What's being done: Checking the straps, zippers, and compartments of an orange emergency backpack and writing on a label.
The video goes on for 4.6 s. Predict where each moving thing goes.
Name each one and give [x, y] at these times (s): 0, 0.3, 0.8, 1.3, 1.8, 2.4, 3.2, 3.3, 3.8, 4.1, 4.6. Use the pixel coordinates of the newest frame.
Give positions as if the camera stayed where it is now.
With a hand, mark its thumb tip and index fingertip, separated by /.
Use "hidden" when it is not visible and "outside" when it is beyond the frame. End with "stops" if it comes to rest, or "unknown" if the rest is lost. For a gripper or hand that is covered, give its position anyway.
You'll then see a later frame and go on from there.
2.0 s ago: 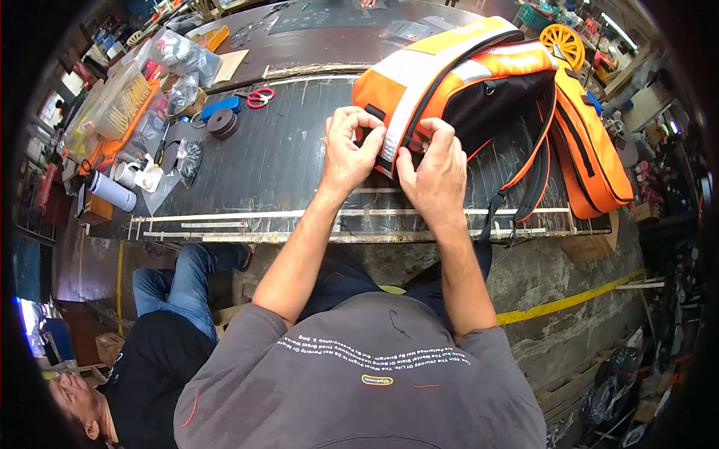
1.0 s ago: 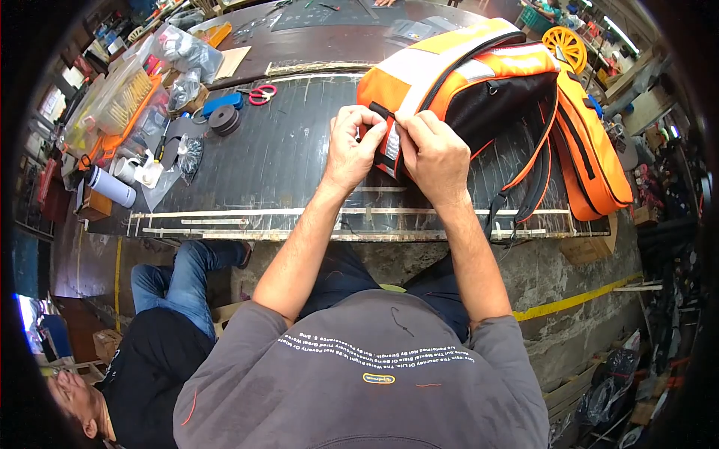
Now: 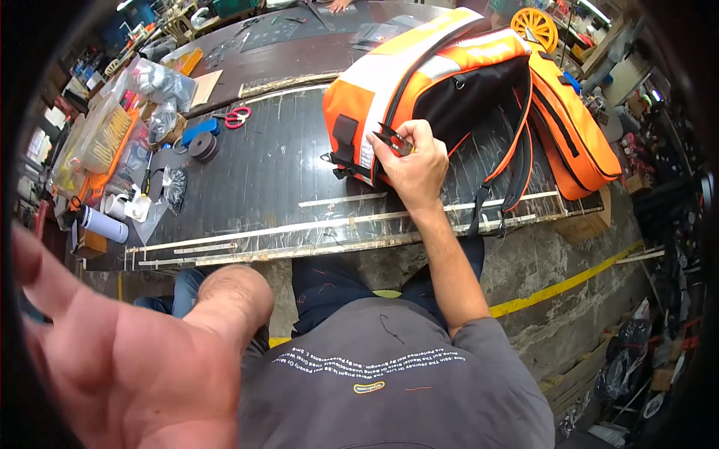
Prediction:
orange backpack with reflective stripes: [425, 88] [428, 89] [438, 97] [436, 99] [431, 96] stops
small black thread snips: [394, 140] [401, 146] [436, 156] [426, 157] [410, 143] [397, 174] [387, 159] [386, 159] [383, 157] [398, 150] [427, 205]
right hand: [372, 140]/[400, 136] [375, 144]/[405, 146] [402, 150]/[433, 152] [400, 153]/[428, 154] [396, 152]/[416, 136] [400, 184]/[408, 159] [394, 166]/[396, 160] [394, 165]/[396, 159] [392, 163]/[394, 157] [395, 156]/[408, 142] [412, 194]/[425, 199]

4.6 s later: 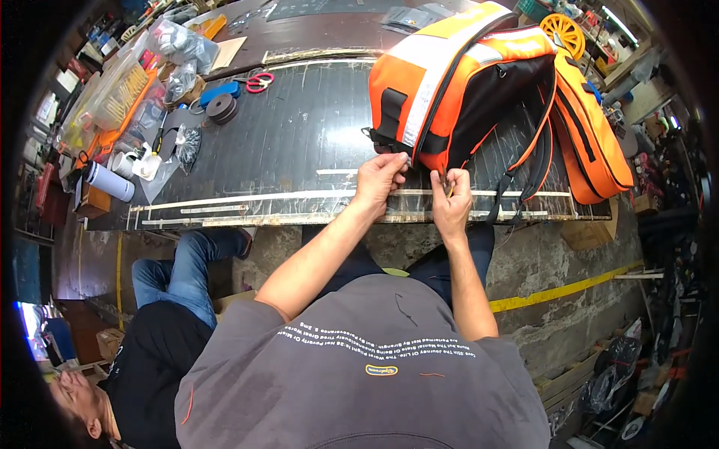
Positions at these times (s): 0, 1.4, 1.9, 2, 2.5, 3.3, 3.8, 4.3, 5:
small black thread snips: [447, 185] [449, 118] [460, 165] [449, 172] [433, 179] [436, 186] [432, 180] [435, 181] [441, 189]
left hand: [402, 155]/[403, 161] [414, 164]/[403, 155] [410, 164]/[405, 162] [408, 165]/[404, 164] [412, 172]/[409, 169] [410, 175]/[407, 172] [408, 171]/[406, 168] [415, 170]/[414, 167] [416, 178]/[413, 176]
right hand: [433, 172]/[446, 179] [415, 111]/[444, 119] [438, 155]/[460, 150] [433, 169]/[451, 159] [431, 185]/[438, 178] [431, 184]/[436, 177] [428, 178]/[433, 173] [431, 178]/[437, 177] [438, 189]/[447, 187]

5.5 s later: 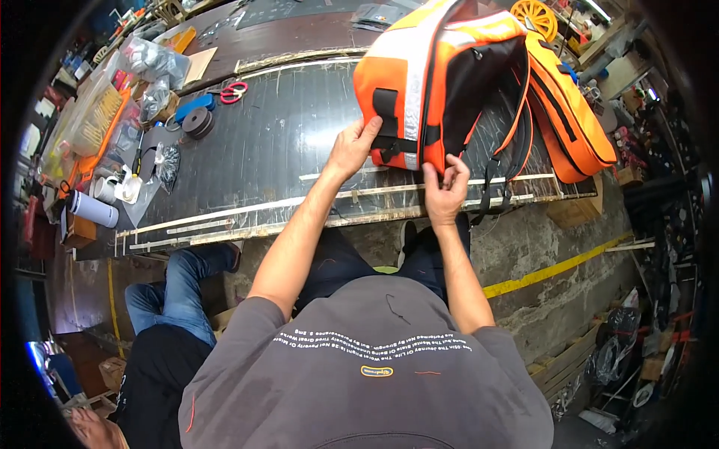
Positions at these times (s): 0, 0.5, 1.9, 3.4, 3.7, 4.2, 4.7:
orange backpack with reflective stripes: [436, 76] [412, 83] [400, 97] [409, 79] [389, 83] [368, 75] [374, 72]
small black thread snips: [445, 180] [487, 111] [460, 172] [443, 101] [398, 101] [413, 157] [386, 194]
left hand: [377, 119]/[381, 126] [339, 133]/[382, 139] [421, 167]/[403, 172] [342, 172]/[363, 150] [330, 158]/[334, 139] [296, 121]/[308, 92] [302, 139]/[312, 114]
right hand: [426, 163]/[450, 155] [470, 97]/[474, 96] [458, 161]/[444, 175] [428, 100]/[426, 91] [382, 105]/[378, 100] [377, 168]/[386, 138] [360, 180]/[374, 171]

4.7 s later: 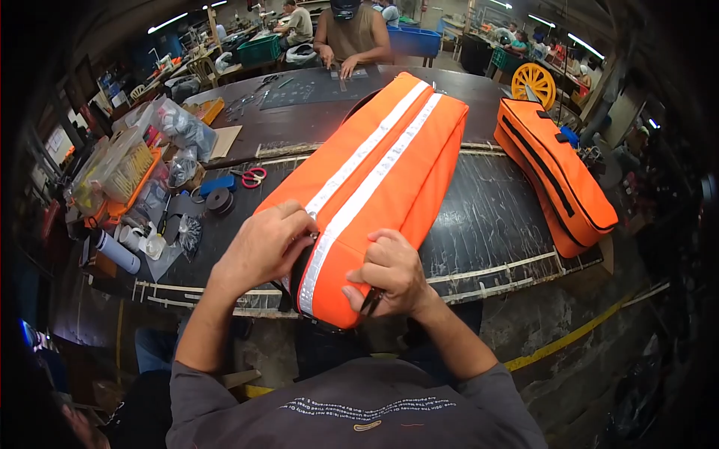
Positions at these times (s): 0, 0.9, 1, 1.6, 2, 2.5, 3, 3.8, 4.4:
orange backpack with reflective stripes: [365, 189] [416, 171] [425, 163] [387, 84] [399, 84] [493, 107] [537, 81] [460, 118] [442, 109]
small black thread snips: [372, 300] [514, 177] [523, 163] [550, 182] [573, 200] [617, 243] [551, 236] [452, 256] [529, 151]
left hand: [304, 247]/[312, 227] [395, 100]/[367, 112] [396, 94]/[370, 106] [347, 141]/[352, 127] [334, 145]/[322, 125] outside outside [363, 101]/[356, 87] [431, 96]/[459, 63]
right hand: [350, 287]/[362, 280] [487, 158]/[501, 147] [494, 146]/[508, 132] [576, 12]/outside outside [574, 174]/[607, 212] [535, 155]/[555, 206] [432, 216]/[459, 238] [512, 130]/[509, 114]

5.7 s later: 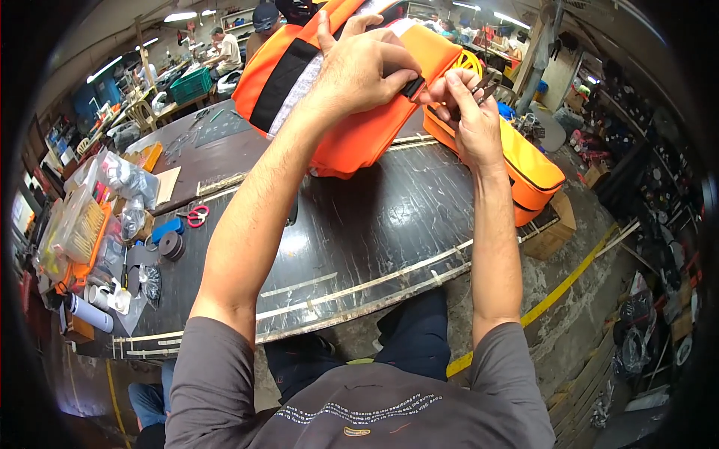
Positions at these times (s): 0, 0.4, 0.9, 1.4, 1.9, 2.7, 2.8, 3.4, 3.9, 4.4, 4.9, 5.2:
orange backpack with reflective stripes: [346, 88] [345, 84] [339, 82] [334, 83] [333, 82] [321, 86] [321, 90] [289, 170] [295, 234] [325, 236] stops
small black thread snips: [481, 94] [461, 88] [439, 86] [437, 77] [424, 85] [413, 115] [408, 123] [484, 149] [452, 252] [439, 270] [389, 258] [438, 326]
left hand: [403, 75]/[409, 70] [399, 66]/[410, 58] [400, 70]/[400, 65] [390, 58]/[389, 57] [396, 65]/[392, 62] [267, 36]/[247, 26] [255, 34]/[239, 29] [170, 145]/[178, 145] [170, 285]/[184, 274] [212, 307]/[198, 304] [263, 256]/[261, 244] [206, 281]/[192, 269]
right hand: [451, 73]/[442, 77] [431, 89]/[439, 84] [420, 85]/[428, 74] [422, 80]/[441, 76] [410, 85]/[432, 83] [375, 122]/[405, 117] [370, 126]/[399, 123] [454, 143]/[463, 133] [439, 260]/[438, 253] [427, 265]/[442, 274] [387, 259]/[391, 254] [431, 330]/[429, 323]

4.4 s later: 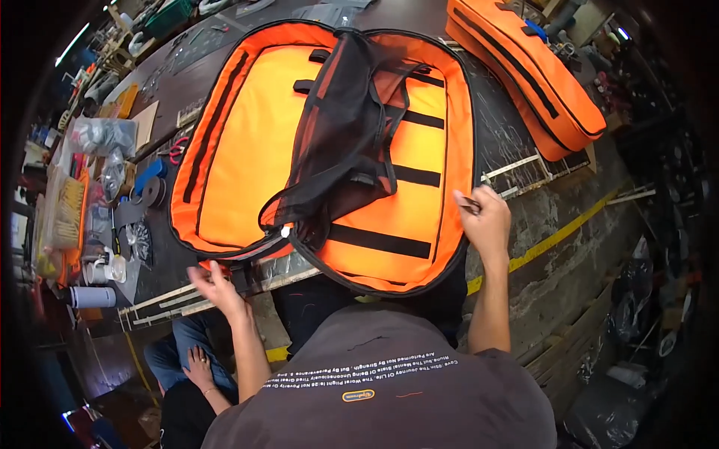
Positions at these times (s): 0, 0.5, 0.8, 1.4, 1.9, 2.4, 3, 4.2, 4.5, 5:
orange backpack with reflective stripes: [331, 157] [331, 156] [328, 162] [320, 178] [323, 157] [321, 153] [317, 157] [314, 154] [343, 153] [355, 145]
small black thread snips: [471, 204] [413, 186] [466, 275] [461, 269] [470, 275] [464, 197] [489, 211] hidden hidden hidden
left hand: [205, 259]/[190, 258] [256, 191]/[252, 177] [195, 229]/[177, 218] [318, 127]/[300, 103] [192, 107]/[188, 110] [321, 97]/[305, 79] [411, 276]/[415, 249] [194, 196]/[188, 187] [237, 219]/[228, 214] [350, 255]/[344, 244]
right hand: [457, 197]/[473, 209] [410, 188]/[415, 181] [459, 279]/[457, 271] [447, 279]/[448, 270] [455, 285]/[458, 277] [454, 189]/[470, 201] [471, 203]/[481, 221] [477, 224]/[454, 212] [540, 164]/[521, 146] [513, 146]/[493, 104]

